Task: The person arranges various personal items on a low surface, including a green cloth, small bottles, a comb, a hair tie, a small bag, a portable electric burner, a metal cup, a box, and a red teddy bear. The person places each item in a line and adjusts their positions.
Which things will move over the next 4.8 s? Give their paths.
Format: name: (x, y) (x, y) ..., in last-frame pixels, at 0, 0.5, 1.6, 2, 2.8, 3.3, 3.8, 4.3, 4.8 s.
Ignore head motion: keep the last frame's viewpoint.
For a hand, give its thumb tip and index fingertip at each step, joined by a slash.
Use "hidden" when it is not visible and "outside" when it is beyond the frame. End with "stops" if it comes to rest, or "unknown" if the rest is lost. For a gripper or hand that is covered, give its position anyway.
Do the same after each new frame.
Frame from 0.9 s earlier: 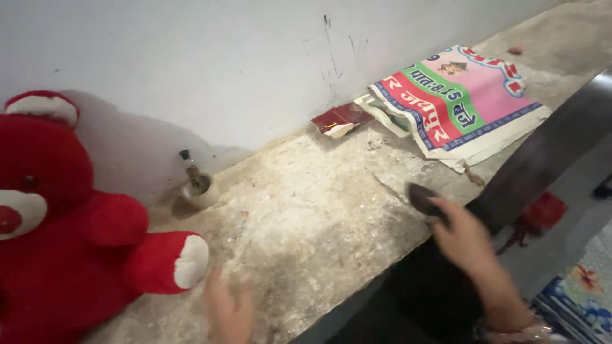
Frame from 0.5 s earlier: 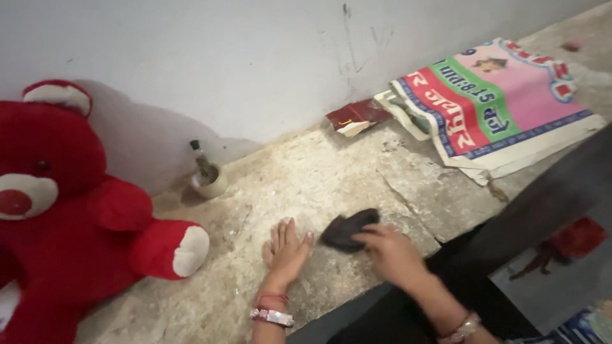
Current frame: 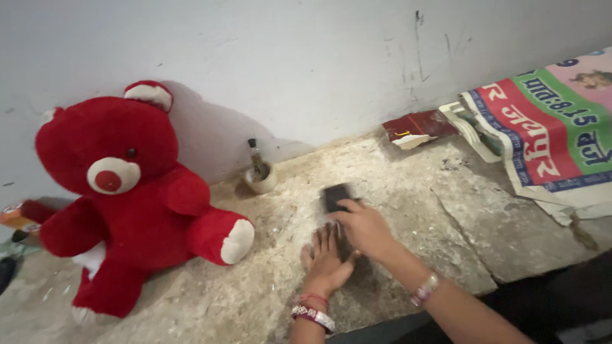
black cloth: (337, 200) (483, 184) outside (417, 222) stops
left hand: (361, 253)/(332, 225) (361, 254)/(336, 227) (348, 250)/(342, 231) (343, 250)/(338, 230) (295, 232)/(296, 222) (482, 216)/(470, 174) (566, 191)/(547, 137) (554, 198)/(536, 144) (449, 194)/(422, 156)
right hand: (345, 223)/(331, 216) (462, 204)/(470, 197) (456, 335)/(457, 313) (391, 296)/(412, 261) (491, 339)/(493, 318) (504, 328)/(508, 308) outside outside outside

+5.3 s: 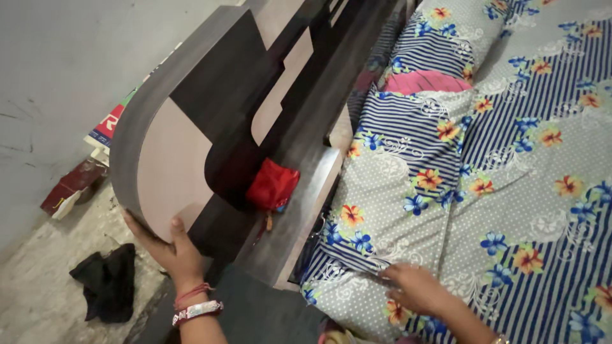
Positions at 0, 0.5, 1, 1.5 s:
pink pillow in floral striped cover: (404, 177) (404, 177) (429, 160) (412, 197)
left hand: (177, 217)/(123, 212) (171, 238)/(115, 235) (176, 239)/(125, 236) (177, 250)/(121, 246)
right hand: (389, 295)/(381, 275) (374, 299)/(371, 254) (417, 232)/(419, 218) (412, 289)/(420, 269)

